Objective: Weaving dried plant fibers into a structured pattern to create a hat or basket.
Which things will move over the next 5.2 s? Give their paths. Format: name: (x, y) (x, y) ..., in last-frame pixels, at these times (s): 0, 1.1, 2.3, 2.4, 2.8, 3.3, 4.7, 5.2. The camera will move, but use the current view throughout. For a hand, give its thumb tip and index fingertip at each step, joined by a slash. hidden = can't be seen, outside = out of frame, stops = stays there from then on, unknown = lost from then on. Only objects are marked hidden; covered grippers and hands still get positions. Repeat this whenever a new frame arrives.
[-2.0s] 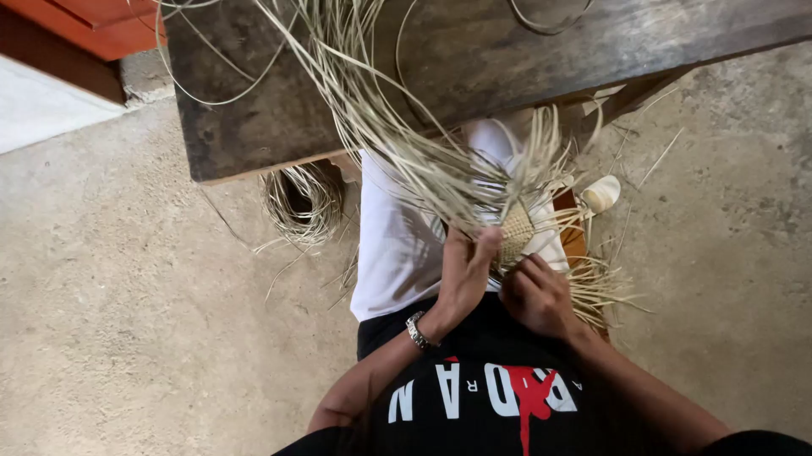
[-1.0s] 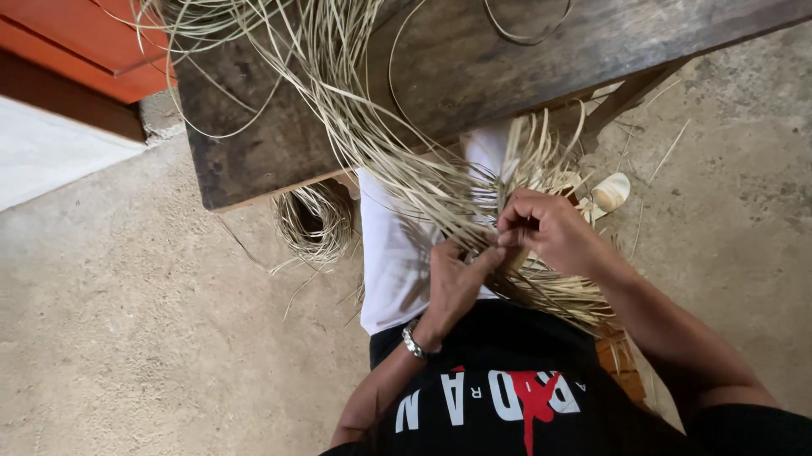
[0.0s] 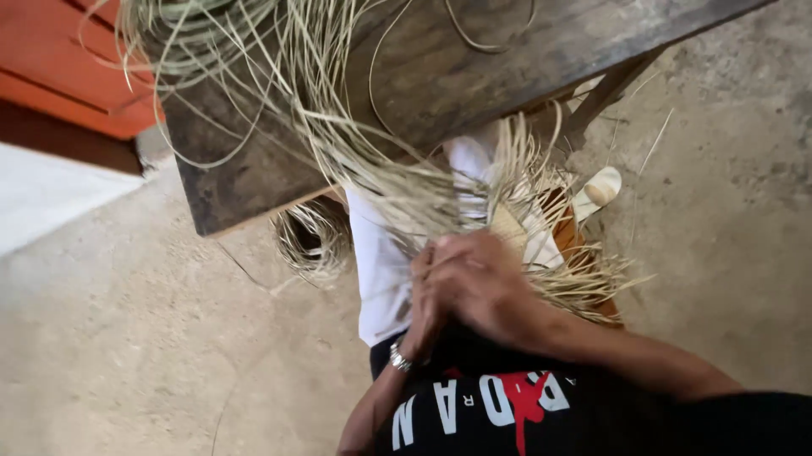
partly woven straw piece with long loose fibers: (505, 232) (487, 242) (488, 259) (494, 261) (489, 264) (480, 271) (474, 265) (486, 251)
left hand: (442, 240)/(439, 266) (454, 261)/(460, 261) (464, 270)/(468, 274) (463, 268)/(467, 277) (461, 264)/(466, 268) (450, 267)/(458, 265) (468, 295)/(464, 283) (456, 269)/(468, 267)
right hand: (423, 338)/(434, 321) (476, 280)/(481, 294) (684, 44)/(645, 50) (628, 84)/(581, 67) (456, 257)/(467, 263) (452, 265)/(451, 262) (447, 273)/(457, 270) (474, 273)/(485, 290)

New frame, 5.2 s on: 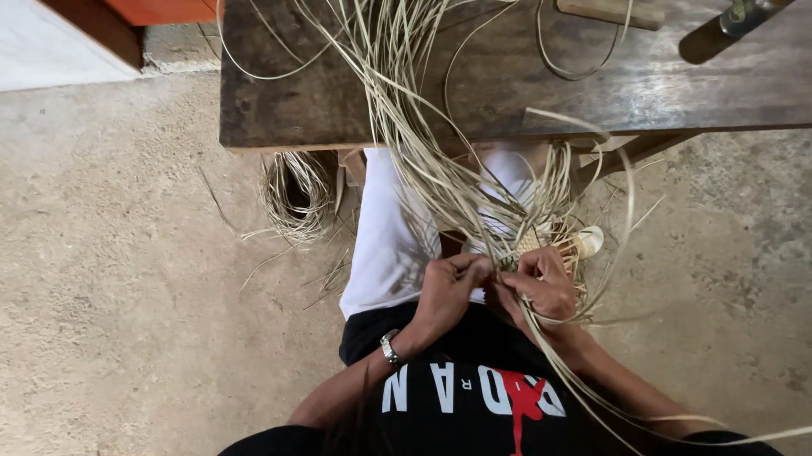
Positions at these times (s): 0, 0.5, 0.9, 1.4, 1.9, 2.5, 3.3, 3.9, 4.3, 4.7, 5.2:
partly woven straw piece with long loose fibers: (523, 251) (512, 269) (508, 269) (504, 270) (503, 271) (511, 275) (515, 278) (511, 279) stops
left hand: (488, 259)/(496, 261) (491, 265)/(501, 269) (476, 256)/(478, 270) (467, 253)/(480, 264) (483, 256)/(489, 262) (469, 248)/(467, 267) (484, 248)/(488, 255) (492, 253)/(490, 256) (486, 256)/(473, 255) (482, 252)/(469, 245) (471, 262)/(475, 253)
right hand: (506, 268)/(510, 287) (491, 243)/(488, 252) (458, 242)/(477, 225) (481, 265)/(495, 257) (470, 236)/(485, 231) (489, 270)/(497, 260) (488, 252)/(498, 250) (477, 228)/(482, 235) (489, 251)/(492, 258) (497, 255)/(497, 258) (493, 257)/(494, 258)

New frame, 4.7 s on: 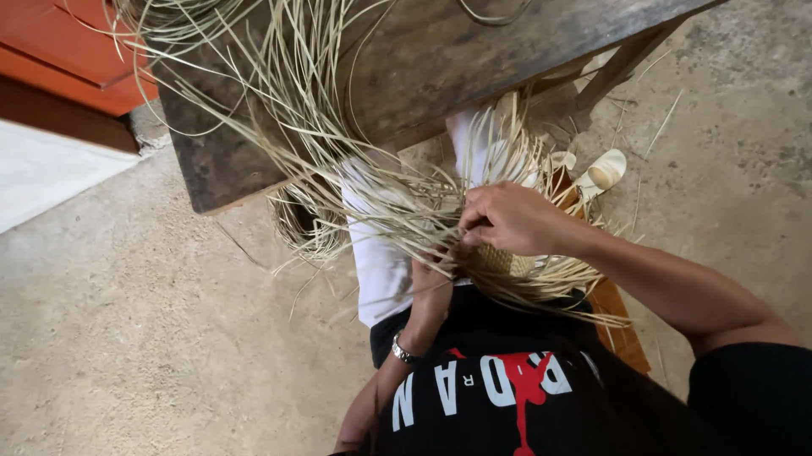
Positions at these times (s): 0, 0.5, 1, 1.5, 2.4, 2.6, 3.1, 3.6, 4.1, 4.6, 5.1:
left hand: (461, 235)/(450, 230) (457, 246)/(461, 235) (465, 241)/(465, 240) (464, 242)/(467, 245) (468, 251)/(463, 239) (459, 252)/(452, 255) (465, 258)/(460, 260) (473, 260)/(470, 260) (493, 260)/(488, 259) (485, 257)/(483, 251) (472, 271)/(472, 259)
right hand: (466, 239)/(470, 240) (466, 240)/(468, 240) (461, 220)/(463, 224) (469, 245)/(462, 235) (472, 236)/(471, 249) (477, 246)/(469, 256) (473, 216)/(463, 227) (455, 226)/(466, 233) (443, 217)/(452, 222) (481, 248)/(490, 250) (483, 251)/(486, 249)

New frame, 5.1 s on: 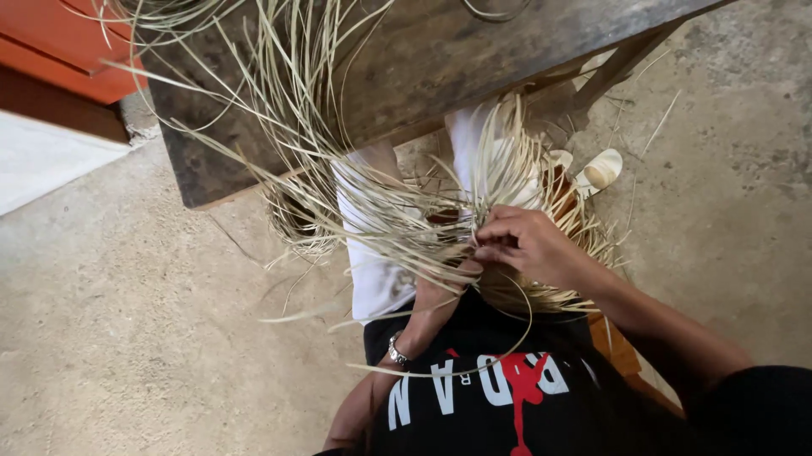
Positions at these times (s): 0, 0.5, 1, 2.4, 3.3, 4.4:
partly woven straw piece with long loose fibers: (502, 256) (493, 240) (466, 195) (506, 184) (491, 210) (485, 226)
left hand: (467, 275)/(467, 261) (475, 249)/(468, 242) (453, 207)/(437, 203) (225, 108)/(215, 133) (454, 219)/(456, 213) (460, 216)/(465, 241)
right hand: (479, 257)/(482, 255) (487, 268)/(494, 273) (455, 284)/(452, 227) (678, 366)/(669, 355) (472, 260)/(487, 278) (474, 209)/(468, 220)

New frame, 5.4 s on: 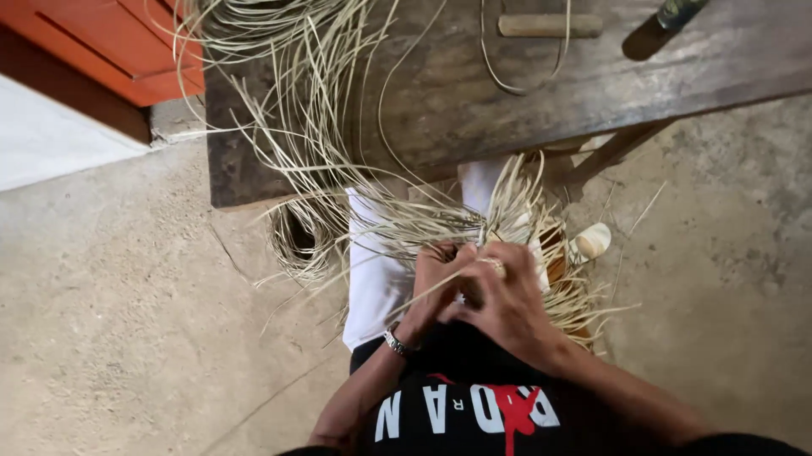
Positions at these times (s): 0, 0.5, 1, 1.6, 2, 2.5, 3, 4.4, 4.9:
partly woven straw piece with long loose fibers: (497, 256) (499, 259) (502, 256) (494, 259) (495, 256) (494, 255) (478, 263) (492, 279) (485, 283)
left hand: (475, 242)/(467, 260) (351, 76)/(328, 83) (437, 344)/(433, 351) (453, 263)/(440, 261) (457, 277)/(459, 289) (456, 271)/(462, 278) (445, 274)/(453, 280) (468, 275)/(471, 288) (462, 277)/(470, 280)
right hand: (443, 310)/(458, 286) (471, 311)/(491, 319) (476, 304)/(496, 319) (479, 311)/(495, 319) (485, 304)/(494, 307) (480, 298)/(488, 305) (518, 269)/(525, 265) (469, 267)/(472, 269) (457, 281)/(460, 269)

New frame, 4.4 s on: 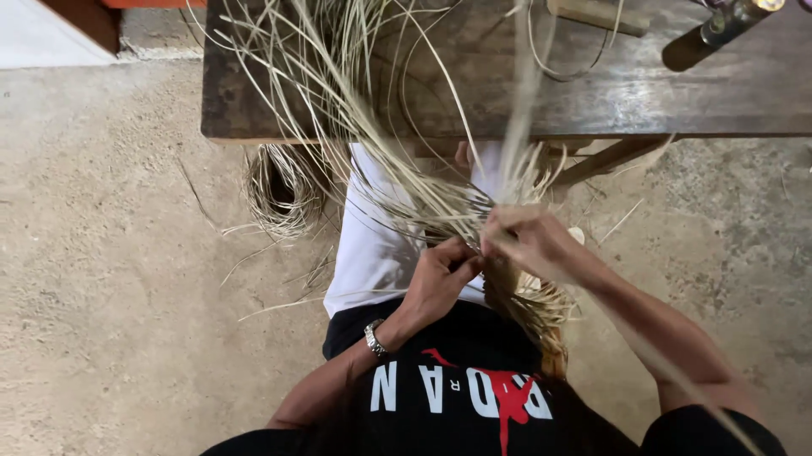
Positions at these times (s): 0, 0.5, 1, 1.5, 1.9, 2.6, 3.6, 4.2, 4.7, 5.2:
partly woven straw piece with long loose fibers: (507, 263) (499, 266) (506, 254) (503, 247) (496, 250) (480, 257) (483, 261) (484, 259) (490, 246) (494, 243)
left hand: (486, 255)/(485, 269) (475, 256)/(482, 261) (476, 255)/(473, 256) (480, 264)/(481, 268) (483, 266)/(483, 273) (454, 250)/(459, 242) (455, 252)/(465, 253) (462, 256)/(464, 244) (473, 263)/(473, 257) (470, 250)/(474, 259)
right hand: (484, 248)/(487, 250) (472, 260)/(477, 248) (485, 279)/(484, 278) (489, 270)/(500, 272) (482, 264)/(492, 266) (456, 242)/(465, 242) (454, 234)/(446, 227) (466, 242)/(467, 229) (498, 253)/(500, 242) (485, 274)/(483, 267)

